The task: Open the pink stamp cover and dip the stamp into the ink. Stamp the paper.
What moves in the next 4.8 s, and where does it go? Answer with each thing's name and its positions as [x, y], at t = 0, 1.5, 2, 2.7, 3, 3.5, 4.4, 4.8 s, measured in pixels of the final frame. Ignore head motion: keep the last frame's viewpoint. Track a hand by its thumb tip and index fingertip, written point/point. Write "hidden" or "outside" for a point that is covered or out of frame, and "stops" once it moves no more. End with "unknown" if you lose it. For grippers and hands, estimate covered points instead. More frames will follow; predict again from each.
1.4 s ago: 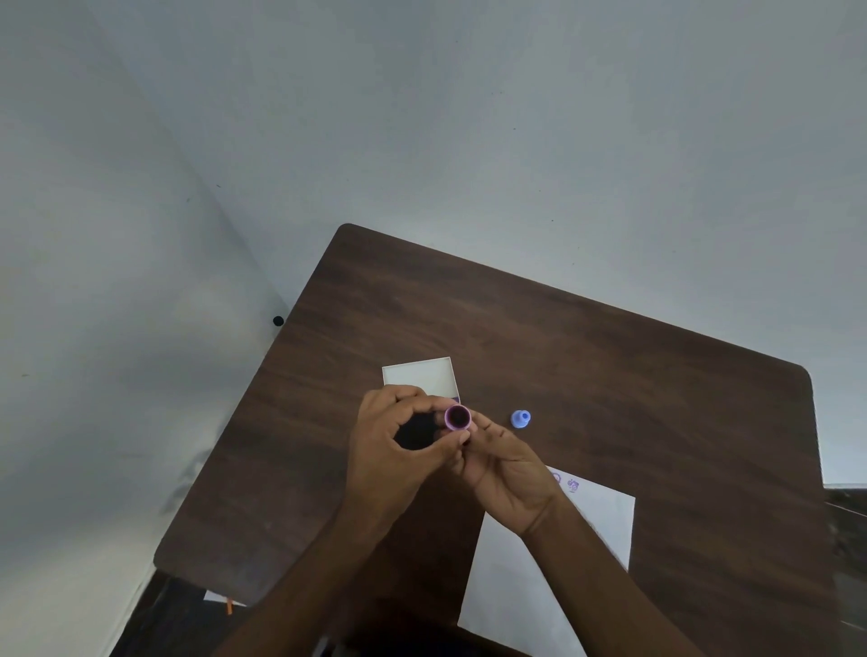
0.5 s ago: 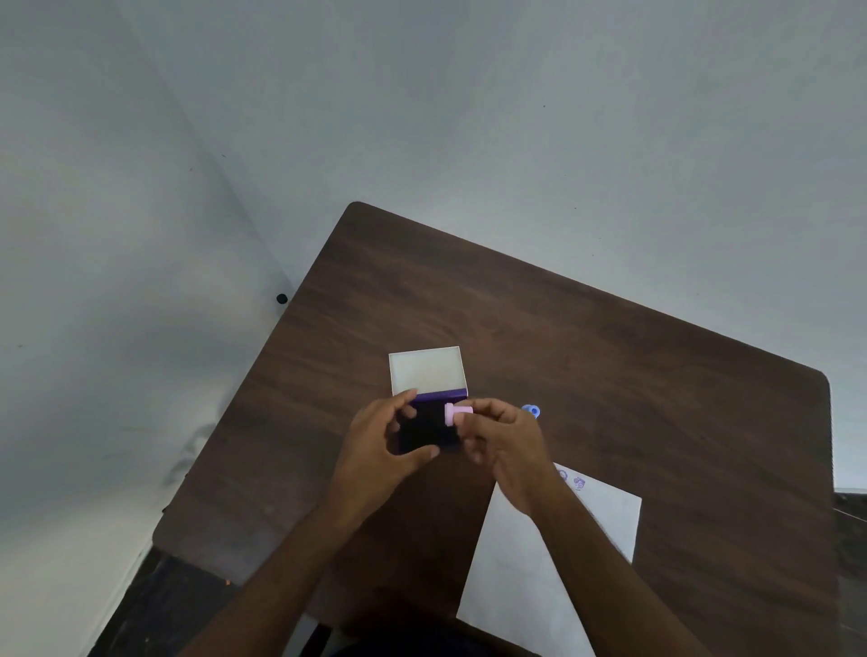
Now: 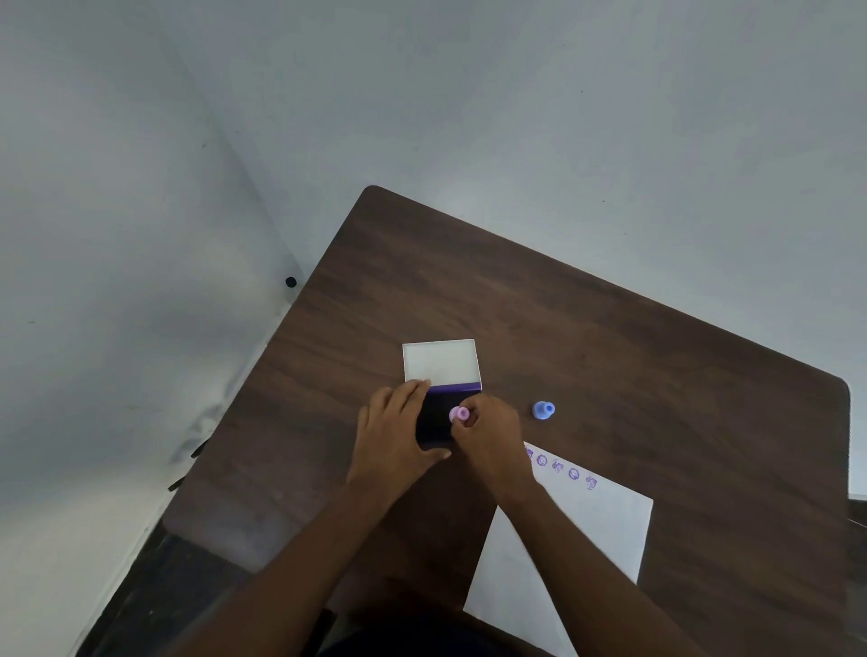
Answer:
pink stamp: [459, 415] [456, 415] [456, 415] [508, 414] [544, 428] [646, 509] [623, 500] [621, 495]
left hand: [451, 446]/[422, 379] [444, 438]/[428, 382] [445, 438]/[429, 383] [450, 441]/[442, 403] [484, 464]/[483, 437] [572, 527]/[581, 494] [572, 529]/[604, 486] [571, 529]/[603, 484]
right hand: [454, 412]/[463, 412] [450, 425]/[469, 409] [450, 426]/[465, 415] [512, 421]/[494, 414] [549, 434]/[531, 430] [647, 505]/[642, 511] [625, 495]/[619, 495] [618, 489]/[613, 496]

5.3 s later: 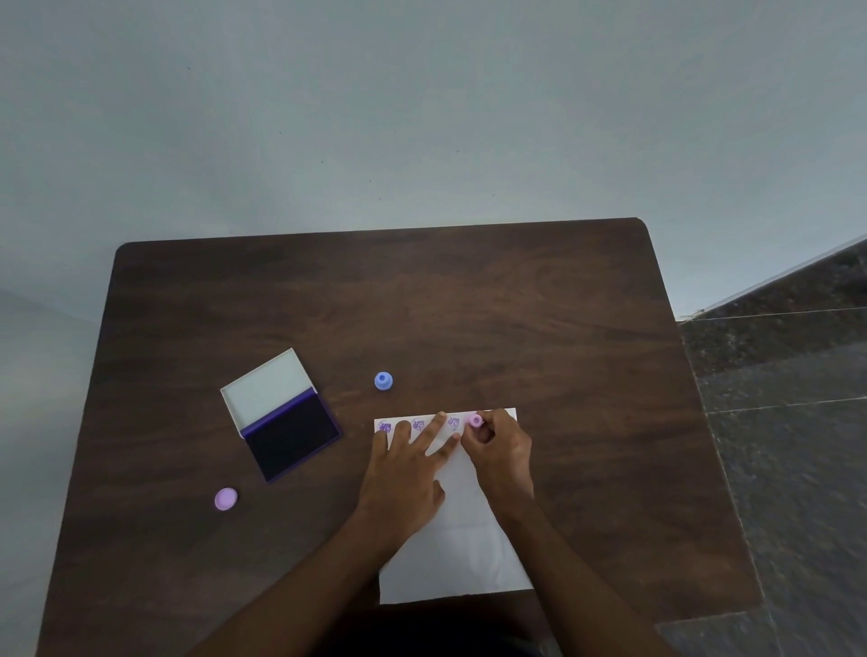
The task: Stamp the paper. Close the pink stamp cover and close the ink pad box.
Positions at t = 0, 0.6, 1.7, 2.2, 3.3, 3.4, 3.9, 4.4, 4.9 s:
pink stamp: [475, 420] [476, 421] [491, 410] [432, 415] [269, 471] [271, 472] [267, 475] [270, 466] [264, 467]
round pink stamp cover: [225, 499] [225, 499] [225, 499] [225, 499] [226, 495] [231, 493] [216, 497] [226, 498] [252, 472]
left hand: [446, 476]/[456, 421] [448, 477]/[458, 421] [414, 462]/[431, 434] [356, 474]/[361, 455] [220, 504]/[206, 491] [232, 505]/[210, 489] [208, 499]/[201, 493] [226, 499]/[232, 484] [233, 488]/[240, 464]
right hand: [465, 420]/[473, 427] [466, 423]/[472, 428] [481, 410]/[487, 408] [423, 416]/[426, 421] [254, 472]/[270, 474] [257, 474]/[273, 476] [254, 478]/[269, 478] [255, 468]/[270, 468] [251, 469]/[264, 468]

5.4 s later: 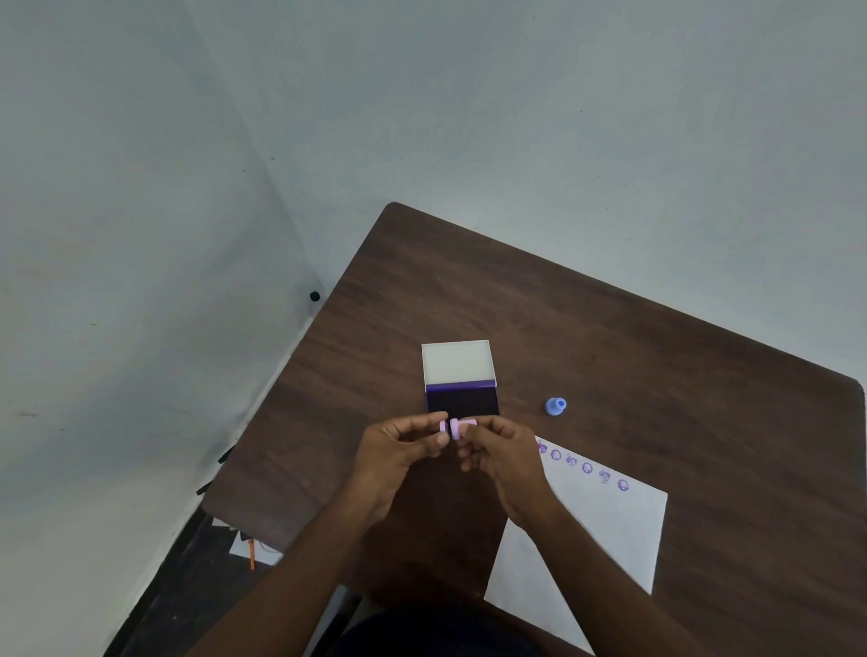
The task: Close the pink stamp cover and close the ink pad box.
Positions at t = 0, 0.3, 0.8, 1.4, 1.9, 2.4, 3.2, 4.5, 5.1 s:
pink stamp: [462, 428] [460, 425] [459, 424] [460, 425] [506, 423] [581, 426] [575, 421] stops
round pink stamp cover: [443, 427] [446, 425] [445, 424] [448, 426] [497, 423] [577, 425] stops
left hand: [446, 439]/[444, 414] [449, 436]/[446, 415] [449, 436]/[446, 412] [446, 430]/[443, 414] [481, 432]/[480, 423] [541, 427]/[541, 415] [551, 430]/[549, 413] [430, 380]/[424, 361] [428, 373]/[422, 357]
right hand: [459, 424]/[458, 423] [456, 424]/[457, 423] [456, 425]/[454, 421] [457, 426]/[455, 422] [499, 414]/[506, 420] [580, 416]/[582, 425] [574, 414]/[573, 424] [492, 378]/[490, 371] [500, 371]/[493, 362]

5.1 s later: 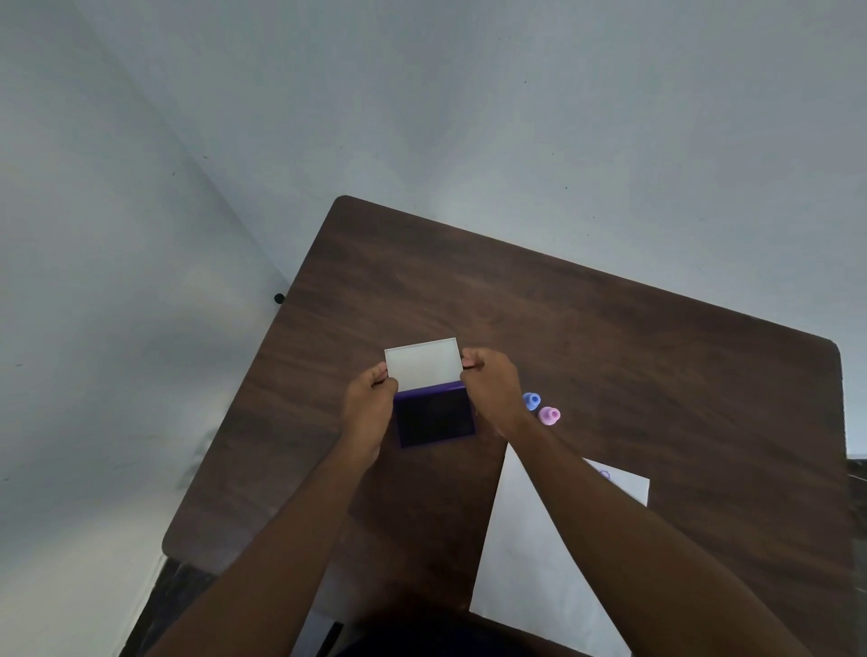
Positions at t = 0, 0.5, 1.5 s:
purple ink pad box with white lid: [429, 390] [433, 403] [435, 415]
left hand: [393, 381]/[386, 364] [377, 398]/[366, 374] [390, 422]/[372, 400]
right hand: [468, 371]/[461, 362] [485, 381]/[478, 366] [484, 402]/[479, 396]

